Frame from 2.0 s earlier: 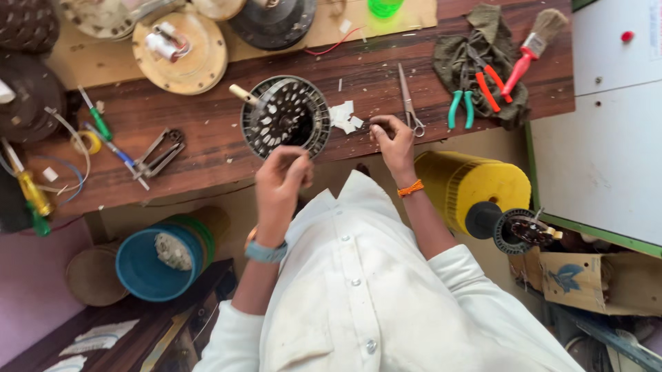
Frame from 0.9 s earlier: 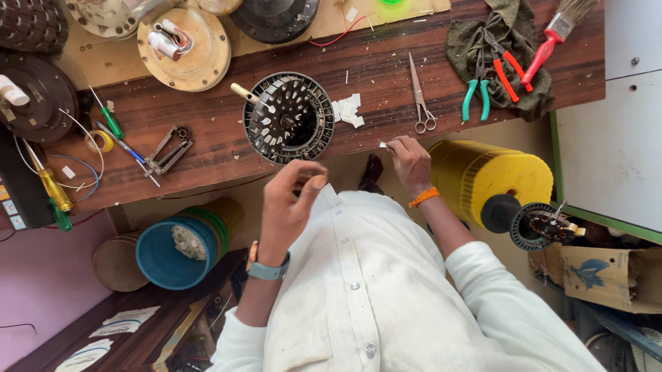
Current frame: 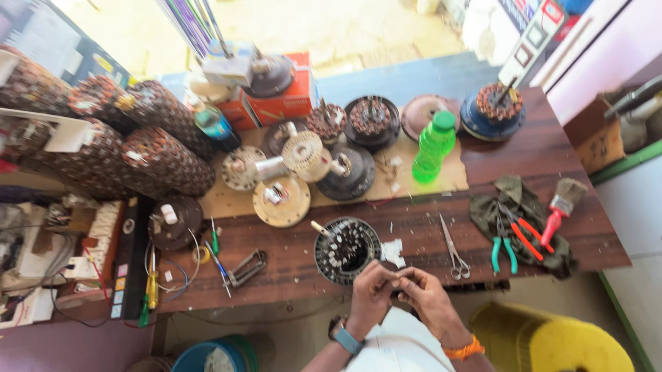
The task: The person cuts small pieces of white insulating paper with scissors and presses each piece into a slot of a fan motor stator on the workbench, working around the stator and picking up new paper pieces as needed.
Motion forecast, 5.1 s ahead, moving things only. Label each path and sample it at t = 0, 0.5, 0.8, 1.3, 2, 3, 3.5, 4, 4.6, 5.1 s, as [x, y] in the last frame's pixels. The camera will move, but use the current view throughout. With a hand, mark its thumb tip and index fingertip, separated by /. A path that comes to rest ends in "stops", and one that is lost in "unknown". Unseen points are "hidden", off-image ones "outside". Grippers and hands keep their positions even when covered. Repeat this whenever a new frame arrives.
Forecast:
small white insulating paper piece: [396, 281] [393, 258] [397, 256] [403, 252] [412, 247] [396, 250] [389, 274] [396, 280] [395, 277] [389, 273]
left hand: [396, 279]/[394, 278] [389, 259]/[391, 253] [401, 264]/[403, 258] [423, 249]/[420, 245] [416, 256]/[414, 240] [383, 255]/[387, 246] [384, 274]/[384, 266] [391, 282]/[394, 279] [389, 279]/[390, 277] [384, 278]/[381, 278]
right hand: [401, 279]/[397, 277] [395, 256]/[396, 248] [407, 257]/[409, 255] [427, 248]/[432, 246] [422, 250]/[422, 239] [410, 250]/[401, 253] [394, 277]/[396, 271] [399, 283]/[401, 280] [396, 281]/[399, 270] [394, 276]/[390, 266]

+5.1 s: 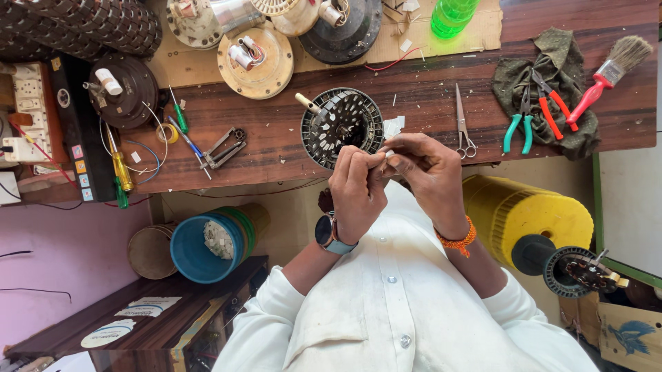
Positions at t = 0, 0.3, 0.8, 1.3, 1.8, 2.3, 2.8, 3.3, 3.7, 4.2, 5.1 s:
small white insulating paper piece: [388, 153] [384, 158] [389, 175] [374, 154] [377, 159] [375, 167] [375, 156] [385, 131] hidden hidden hidden
left hand: [380, 159]/[377, 159] [378, 163]/[379, 161] [392, 177]/[389, 169] [343, 147]/[362, 148] [369, 160]/[374, 155] [378, 161]/[370, 157] [359, 158]/[366, 146] [379, 139]/[379, 127] [382, 201]/[382, 200] [397, 269]/[407, 271] [421, 232]/[427, 228]
right hand: [393, 157]/[389, 144] [388, 159]/[387, 154] [400, 177]/[394, 174] [390, 150]/[387, 145] [386, 156]/[386, 149] [387, 166]/[380, 164] [393, 143]/[381, 137] [385, 138]/[384, 135] [406, 175]/[404, 164] [402, 147]/[397, 145] [411, 138]/[401, 136]

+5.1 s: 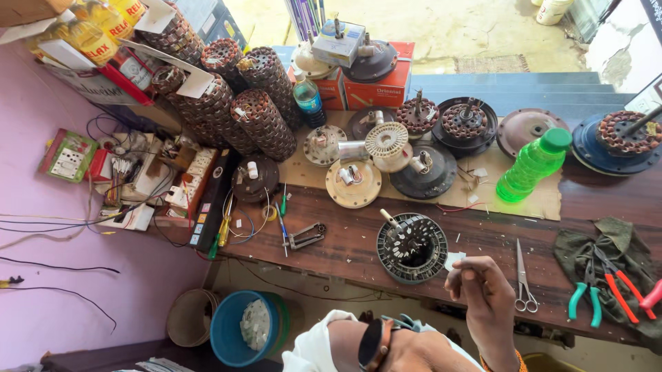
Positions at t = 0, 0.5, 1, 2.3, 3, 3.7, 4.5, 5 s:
small white insulating paper piece: hidden hidden hidden hidden hidden [450, 295] [429, 293] [419, 292]
left hand: [465, 368]/[472, 366] outside/[475, 371] [460, 345]/[457, 329] [441, 369]/[430, 351] [409, 363]/[412, 352] [446, 289]/[442, 280] [435, 288]/[433, 276] [414, 294]/[419, 290]
right hand: [466, 272]/[457, 268] [470, 274]/[461, 271] [474, 263]/[466, 255] outside outside [456, 304]/[446, 290] [434, 292]/[431, 288] [438, 297]/[443, 291]

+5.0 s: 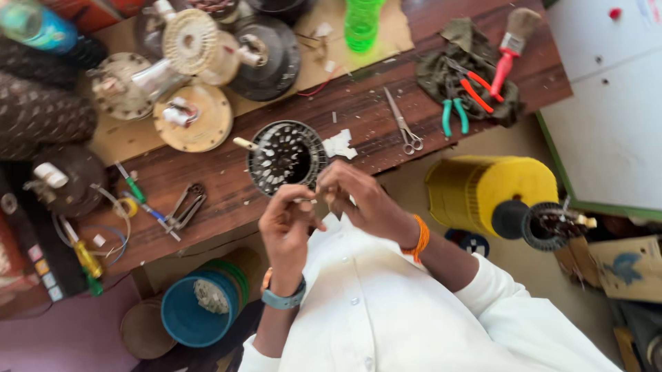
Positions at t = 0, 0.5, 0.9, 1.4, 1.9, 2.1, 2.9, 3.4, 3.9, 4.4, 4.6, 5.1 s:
steel scissors: [401, 122] [402, 125] [410, 131] [304, 196] [295, 205] [292, 205] [296, 205] [327, 143] [302, 168] [330, 161] [332, 162] [259, 198]
small white insulating paper piece: [311, 200] [307, 183] [301, 183] [285, 177] [281, 183] [280, 182] [279, 176] [288, 178] [307, 179] [322, 179] [319, 177] [289, 199]
left hand: [308, 205]/[310, 199] [297, 184]/[290, 168] [290, 180]/[291, 170] [273, 173]/[275, 170] [267, 180]/[269, 179] [267, 177]/[269, 176] [267, 169]/[268, 167] [290, 184]/[276, 161] [323, 211]/[321, 181] [321, 182]/[319, 181] [316, 182]/[312, 183] [282, 193]/[270, 169]
right hand: [332, 193]/[332, 186] [406, 144]/[414, 131] [400, 154]/[404, 138] [343, 258]/[318, 239] [348, 265]/[327, 247] [348, 263]/[327, 243] [353, 241]/[335, 237] [337, 186]/[326, 163] [339, 197]/[329, 182] [329, 185]/[329, 172] [326, 181]/[330, 168] [317, 221]/[298, 205]

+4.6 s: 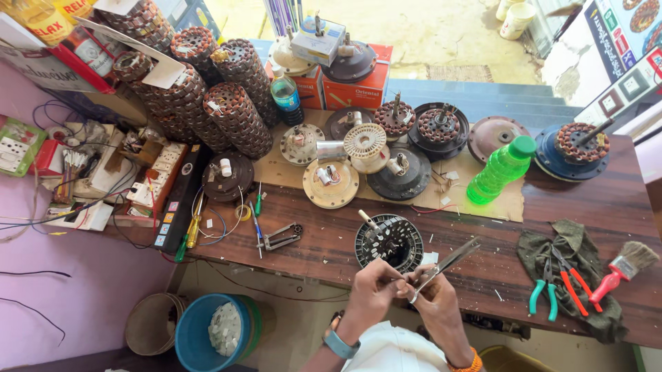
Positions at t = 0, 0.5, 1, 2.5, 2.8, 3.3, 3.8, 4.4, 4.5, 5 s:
steel scissors: [439, 269] [409, 263] [382, 295] [496, 282] stops
small white insulating paper piece: [403, 279] [381, 279] [371, 272] [366, 273] [394, 286] [396, 288] [393, 279] [393, 270] [396, 267] [389, 281]
left hand: [402, 281]/[399, 279] [380, 271]/[379, 249] [366, 264]/[373, 255] [362, 272]/[357, 251] [390, 286]/[377, 254] [392, 291]/[391, 282] [391, 281]/[389, 275] [392, 272]/[389, 269] [396, 274]/[394, 265] [391, 283]/[380, 283]
right hand: [406, 286]/[413, 278] [395, 309]/[382, 289] [395, 363]/[367, 331] [475, 297]/[488, 299] [449, 280]/[447, 269] [401, 296]/[402, 290] [399, 282]/[401, 276] [400, 269]/[401, 266] [400, 268]/[402, 266] [390, 285]/[393, 276]

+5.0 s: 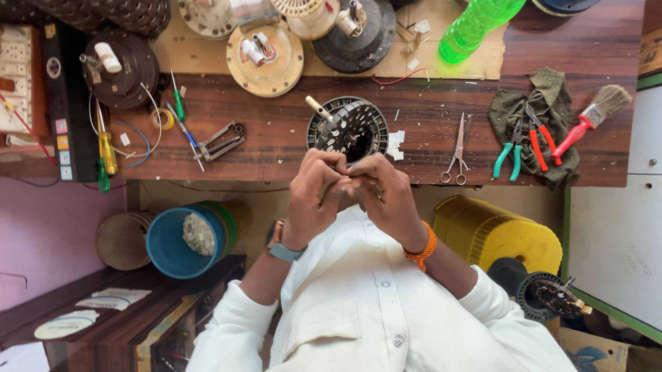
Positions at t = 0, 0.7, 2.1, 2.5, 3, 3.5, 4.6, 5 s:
small white insulating paper piece: [350, 178] [370, 145] hidden hidden hidden hidden hidden hidden
small white insulating paper piece: hidden hidden hidden hidden [400, 154] [423, 144] [386, 174] [385, 184]
left hand: [352, 182]/[339, 182] [363, 153]/[355, 146] [354, 116]/[338, 100] [344, 120]/[331, 115] [344, 127]/[328, 115] [260, 174]/[272, 156] [388, 180]/[385, 171] [386, 186]/[388, 177]
right hand: [352, 180]/[354, 170] [376, 150]/[377, 154] [438, 173]/[426, 174] [412, 156]/[412, 148] [388, 153]/[399, 141] [425, 129]/[426, 127] [393, 178]/[395, 173] [393, 187]/[398, 180]

